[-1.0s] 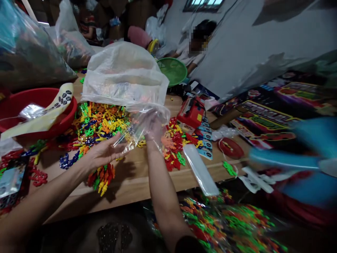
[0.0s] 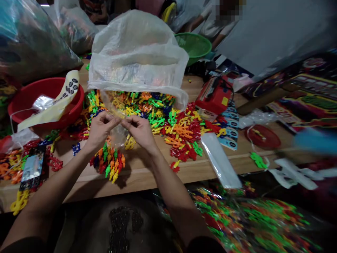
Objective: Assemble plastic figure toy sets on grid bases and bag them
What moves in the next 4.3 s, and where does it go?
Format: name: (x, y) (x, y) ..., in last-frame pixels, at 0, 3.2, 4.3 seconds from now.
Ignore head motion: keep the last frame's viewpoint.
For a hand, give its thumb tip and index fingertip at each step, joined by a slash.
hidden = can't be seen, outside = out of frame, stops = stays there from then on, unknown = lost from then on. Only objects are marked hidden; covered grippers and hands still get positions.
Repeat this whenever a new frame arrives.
clear plastic bag: (119, 121) (125, 178) (119, 167)
assembled multicolor figure set on grid base: (109, 162) (124, 194) (118, 172)
left hand: (122, 118)/(110, 124) (106, 188)/(106, 191) (93, 174)/(93, 176)

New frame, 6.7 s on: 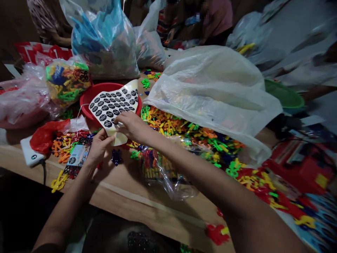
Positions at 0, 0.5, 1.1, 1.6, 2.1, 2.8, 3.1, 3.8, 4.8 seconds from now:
black octagonal sticker: hidden hidden hidden hidden (114, 125) (133, 123) (144, 156) (217, 160) (271, 171)
left hand: (117, 137)/(114, 129) (116, 137)/(113, 141) (117, 136)/(116, 135) (115, 139)/(113, 141) (117, 138)/(115, 140) (102, 124)/(89, 120) (134, 146)/(136, 153) (199, 168)/(194, 160) (222, 169)/(229, 150)
right hand: (116, 128)/(114, 126) (115, 129)/(113, 133) (120, 124)/(113, 126) (115, 128)/(114, 131) (117, 129)/(116, 130) (144, 121)/(135, 126) (160, 166)/(142, 167) (261, 174)/(238, 160) (287, 177)/(260, 176)

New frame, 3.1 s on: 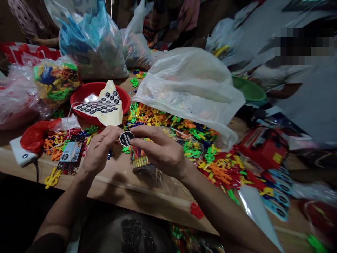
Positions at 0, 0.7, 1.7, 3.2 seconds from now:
clear plastic bag: (152, 168) (152, 168) (152, 168) (160, 153)
assembled multicolor figure set on grid base: (142, 157) (142, 157) (142, 157) (156, 144)
black octagonal sticker: (126, 139) (178, 135) (218, 141) (168, 149)
left hand: (117, 131)/(121, 140) (168, 144)/(165, 139) (188, 146)/(193, 130) (165, 152)/(165, 148)
right hand: (139, 146)/(124, 146) (202, 139)/(190, 132) (225, 143)/(214, 147) (172, 146)/(173, 141)

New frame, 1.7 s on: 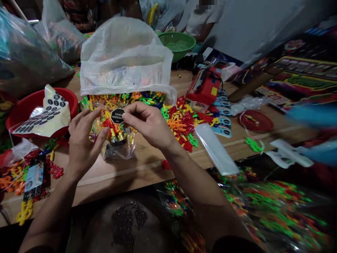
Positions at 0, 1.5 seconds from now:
black octagonal sticker: (118, 116) (116, 134)
left hand: (107, 129)/(105, 114) (111, 139)/(114, 134)
right hand: (118, 116)/(123, 121) (118, 130)/(118, 126)

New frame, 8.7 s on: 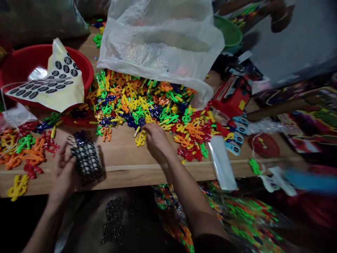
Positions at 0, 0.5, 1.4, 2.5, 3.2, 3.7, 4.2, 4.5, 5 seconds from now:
black grid base: hidden (117, 168) (125, 158) (129, 155) (136, 155) (131, 161) (135, 159) (136, 160) (132, 159)
yellow plastic figure: (141, 138) (138, 139) (124, 146) (121, 162) stops
dark blue plastic figure: hidden hidden hidden (144, 121) (122, 143) (116, 149) hidden hidden hidden
dark blue plastic figure: hidden hidden (109, 121) (109, 121) (109, 121) (109, 121) (119, 125) (123, 141) (119, 142)
right hand: (146, 132)/(139, 132) (148, 137)/(140, 138) (131, 152)/(126, 148) (133, 131)/(133, 130) (118, 151)/(113, 144) (117, 146)/(109, 144) (123, 134)/(117, 124) (118, 147)/(113, 142) (124, 143)/(116, 135)

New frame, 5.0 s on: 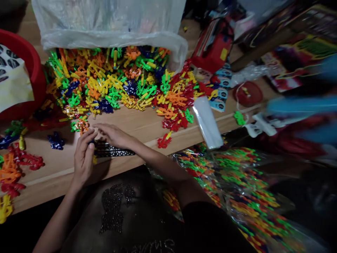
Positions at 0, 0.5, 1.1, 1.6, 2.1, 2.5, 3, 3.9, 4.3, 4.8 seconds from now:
black grid base: (113, 150) (115, 148) (115, 148) (115, 148) (115, 148) (115, 148) (115, 148) (120, 150) (118, 155) (110, 157)
green plastic figure: hidden hidden hidden hidden hidden (119, 106) (119, 124) (101, 152) (97, 159) (90, 169)
yellow plastic figure: hidden hidden hidden hidden hidden hidden hidden (119, 120) (117, 119) (113, 136)
left hand: (93, 144)/(97, 133) (90, 114)/(94, 108) (105, 110)/(108, 103) (99, 106)/(103, 102) (79, 129)/(81, 123) (96, 141)/(98, 130) (97, 144)/(100, 133) (110, 149)/(111, 138) (98, 156)/(106, 146) (89, 151)/(92, 141)
right hand: (103, 136)/(92, 130) (143, 59)/(150, 53) (129, 68)/(139, 60) (122, 87)/(132, 75) (141, 101)/(138, 102) (117, 121)/(113, 114) (116, 134)/(118, 131) (105, 162)/(97, 162) (122, 117)/(113, 119) (114, 125)/(110, 130)

